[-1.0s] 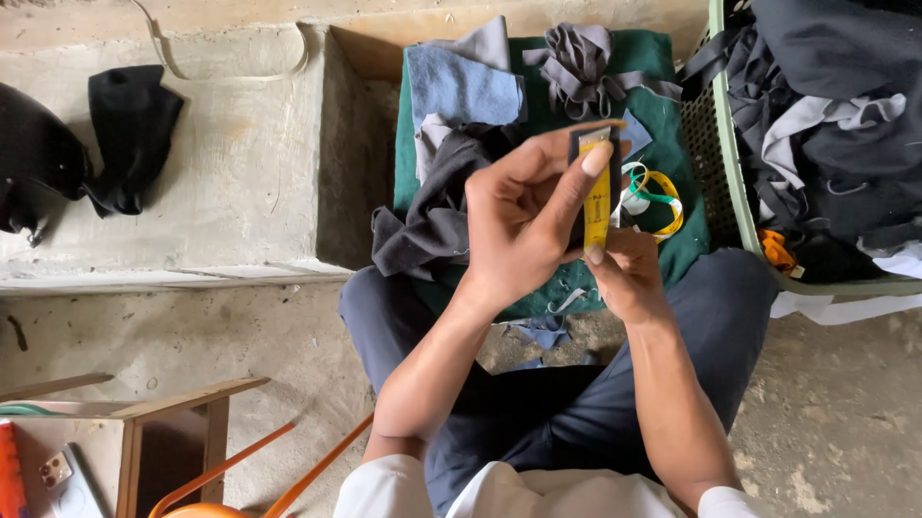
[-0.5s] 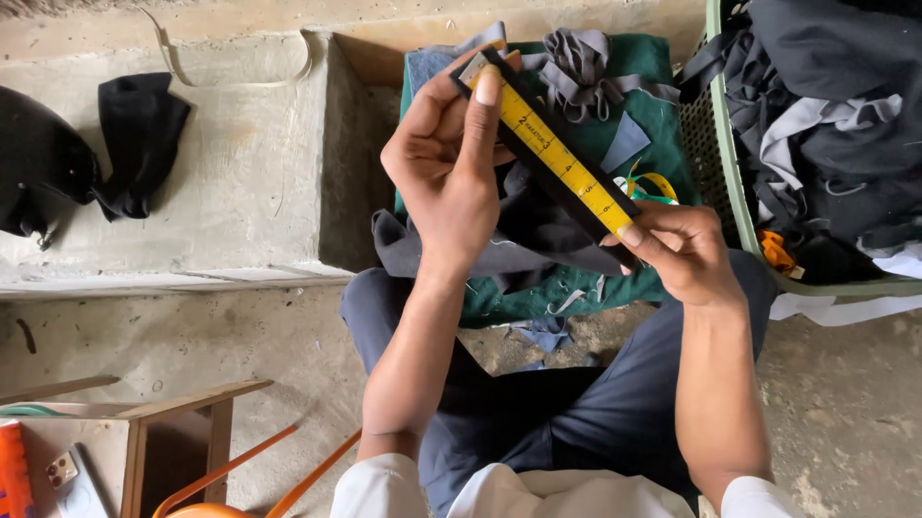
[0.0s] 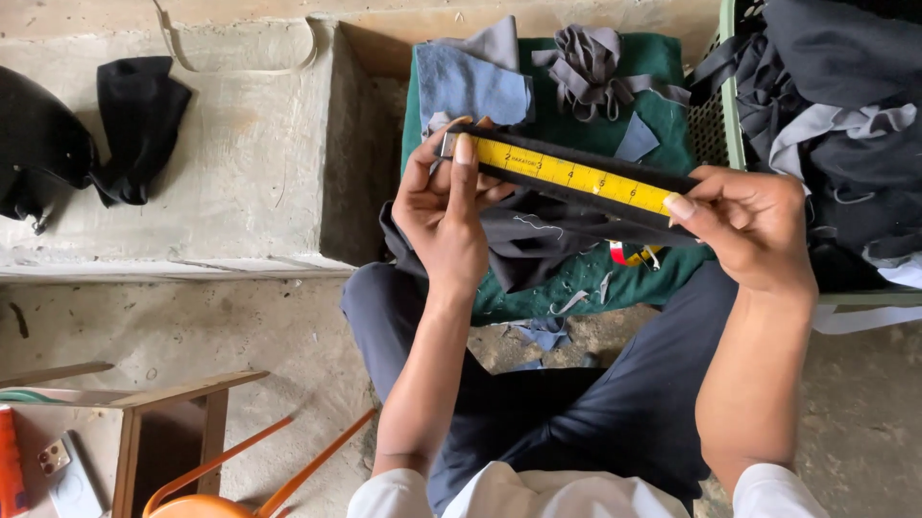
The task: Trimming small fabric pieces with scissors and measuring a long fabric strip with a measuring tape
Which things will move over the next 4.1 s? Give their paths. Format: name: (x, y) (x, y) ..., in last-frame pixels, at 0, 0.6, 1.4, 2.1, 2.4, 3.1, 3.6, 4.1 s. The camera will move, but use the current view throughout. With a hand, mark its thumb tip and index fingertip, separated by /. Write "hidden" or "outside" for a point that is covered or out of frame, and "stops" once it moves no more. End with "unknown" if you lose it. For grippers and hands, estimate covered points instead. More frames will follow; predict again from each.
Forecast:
multicolored measuring tape: (573, 176) (510, 208) (525, 194) (500, 228) (492, 230) (484, 235) (473, 227) (468, 230)
black fabric with long strip: (536, 223) (496, 223) (502, 217) (495, 209) stops
left hand: (464, 154)/(461, 126) (385, 166)/(379, 149) (407, 175)/(406, 171) (387, 204)/(388, 200) (396, 207)/(391, 201) (385, 207)/(366, 201) (363, 202)/(345, 198) (358, 203)/(339, 200)
right hand: (671, 202)/(677, 220) (614, 255)/(632, 262) (598, 226)/(606, 218) (586, 232)/(562, 215) (576, 234)/(565, 203) (577, 260)/(587, 273) (580, 239)/(588, 248) (567, 246)/(573, 250)

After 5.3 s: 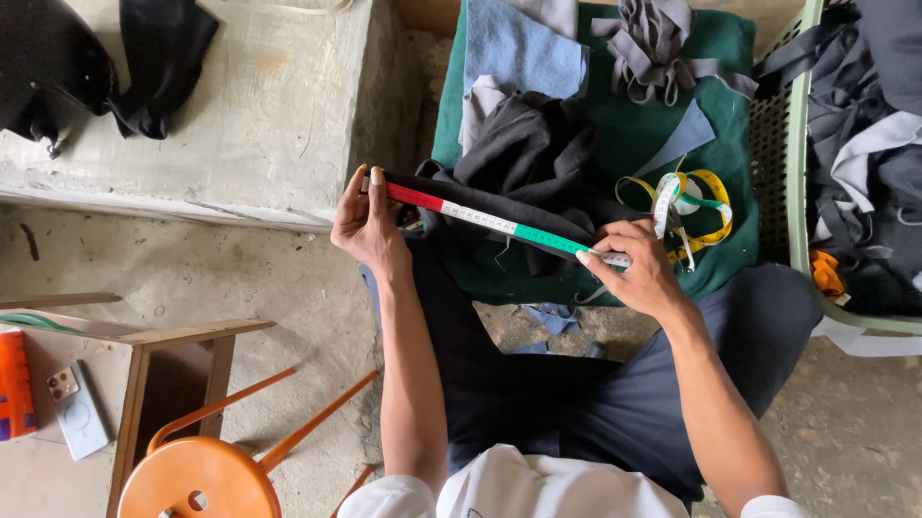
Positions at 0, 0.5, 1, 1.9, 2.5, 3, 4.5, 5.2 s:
multicolored measuring tape: (493, 223) (489, 222) (522, 204) (507, 160) (469, 150) (471, 169) (466, 190) (479, 207)
black fabric with long strip: (527, 199) (530, 201) (536, 220) (547, 186) (541, 183) (561, 199) (546, 213) (547, 202)
left hand: (378, 171)/(359, 169) (363, 169)/(345, 167) (314, 162)/(300, 149) (318, 138)/(308, 139) (240, 100)/(219, 106) (280, 122)/(270, 124) (310, 165)/(299, 168) (324, 164)/(313, 169)
right hand: (584, 259)/(591, 256) (603, 260)/(617, 277) (720, 223)/(724, 236) (636, 180)/(654, 155) (629, 199)/(625, 177) (661, 208)/(653, 188) (578, 185)/(585, 182) (609, 226)/(611, 206)

